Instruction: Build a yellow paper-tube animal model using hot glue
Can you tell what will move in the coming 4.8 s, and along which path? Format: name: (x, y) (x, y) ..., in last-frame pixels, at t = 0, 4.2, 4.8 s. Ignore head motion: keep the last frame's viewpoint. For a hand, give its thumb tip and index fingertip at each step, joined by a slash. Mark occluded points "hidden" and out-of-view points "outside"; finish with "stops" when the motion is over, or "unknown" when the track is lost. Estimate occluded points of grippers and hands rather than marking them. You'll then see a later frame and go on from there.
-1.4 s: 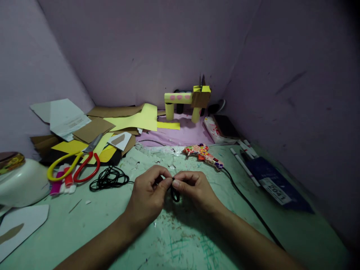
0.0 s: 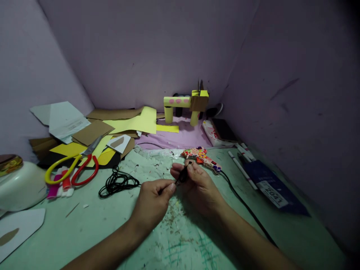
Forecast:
right hand: (187, 166)/(187, 165) (191, 162)/(185, 156) (192, 162)/(186, 156)

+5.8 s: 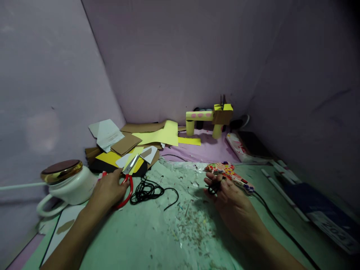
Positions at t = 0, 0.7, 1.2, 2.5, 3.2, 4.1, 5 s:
small looped black yarn tassel: (214, 187) (212, 191) (211, 207) (201, 191) (201, 187) (205, 196) (208, 197)
tangled bundle of black yarn: (147, 191) (183, 129) (193, 136) stops
left hand: (126, 177)/(122, 171) (183, 129)/(184, 130) (203, 180)/(204, 176) (198, 185)/(190, 191) (201, 186)/(192, 184) (205, 191)/(198, 197) (195, 194)/(203, 187)
right hand: (221, 179)/(216, 177) (217, 180)/(208, 178) (210, 195)/(205, 199) (206, 195)/(196, 182) (200, 190)/(198, 180) (196, 198)/(197, 192) (199, 196)/(201, 195)

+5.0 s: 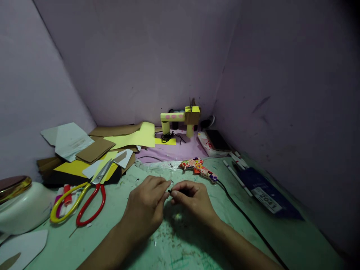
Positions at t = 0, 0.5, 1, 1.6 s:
small looped black yarn tassel: (178, 193) (178, 196) (168, 177) (172, 186)
left hand: (166, 192)/(174, 184) (161, 198)/(168, 201) (168, 186)/(164, 194) (172, 194)/(165, 205)
right hand: (170, 193)/(172, 192) (170, 197)/(169, 197) (168, 190)/(164, 189) (168, 193)/(168, 199)

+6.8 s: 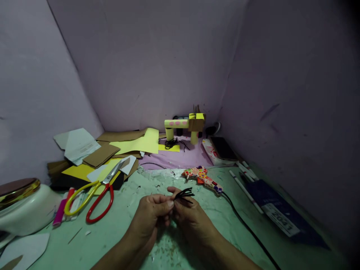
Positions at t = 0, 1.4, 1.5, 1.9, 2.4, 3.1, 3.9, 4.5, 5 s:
small looped black yarn tassel: (183, 194) (180, 221) (184, 216) (182, 222) (172, 221) (176, 227) (178, 216) (186, 200) (192, 189)
left hand: (177, 203)/(173, 210) (168, 217)/(169, 221) (170, 212)/(170, 218) (176, 210)/(177, 206) (172, 206)/(166, 216) (174, 205)/(170, 216) (174, 201)/(173, 192) (164, 132)/(163, 130) (189, 180)/(190, 188)
right hand: (171, 203)/(170, 199) (177, 220)/(170, 221) (175, 213)/(172, 217) (173, 207)/(174, 214) (175, 207)/(171, 212) (173, 212)/(172, 216) (175, 201)/(175, 209) unknown

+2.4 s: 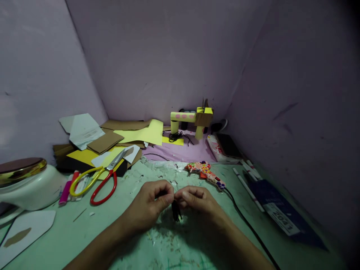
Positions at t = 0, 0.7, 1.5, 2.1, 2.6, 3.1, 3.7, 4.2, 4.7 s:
small looped black yarn tassel: (177, 210) (180, 216) (182, 206) (191, 191) (197, 182) (193, 184) (187, 183) (178, 177) (176, 173)
left hand: (177, 196)/(171, 204) (179, 195)/(174, 205) (179, 192)/(178, 183) (170, 124)/(169, 121) (195, 172)/(194, 180) (196, 177)/(194, 183) (192, 174)/(188, 178) (182, 173)/(181, 178) (177, 181)/(173, 182)

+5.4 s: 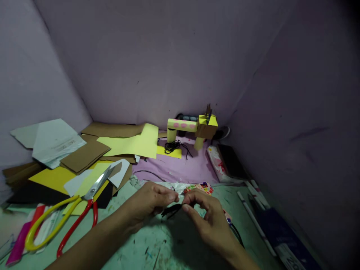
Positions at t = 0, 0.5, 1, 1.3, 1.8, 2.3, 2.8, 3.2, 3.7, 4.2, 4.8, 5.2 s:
small looped black yarn tassel: (171, 210) (182, 209) (176, 205) (175, 207) (174, 210) (180, 205) (174, 195) (164, 177) (159, 156) stops
colorful patterned hot glue gun: (202, 191) (202, 191) (202, 191) (202, 191) (202, 191) (202, 191) (201, 192) (203, 195) (215, 125) (184, 110) (180, 113) (179, 111)
left hand: (180, 199)/(182, 202) (183, 208)/(176, 216) (183, 199)/(174, 207) (183, 199)/(174, 212) (182, 199)/(174, 211) (183, 200)/(175, 215) (180, 195)/(173, 202) (168, 176)/(162, 186) (161, 153)/(158, 161) (163, 153)/(163, 159) stops
right hand: (184, 205)/(185, 212) (185, 206)/(179, 210) (185, 203)/(178, 193) (185, 202)/(176, 197) (185, 205)/(175, 198) (189, 200)/(182, 206) (206, 195)/(208, 198) (208, 212)/(204, 208) (213, 138)/(210, 135) (184, 120)/(181, 114) (179, 122)/(178, 120) (178, 122)/(180, 120)

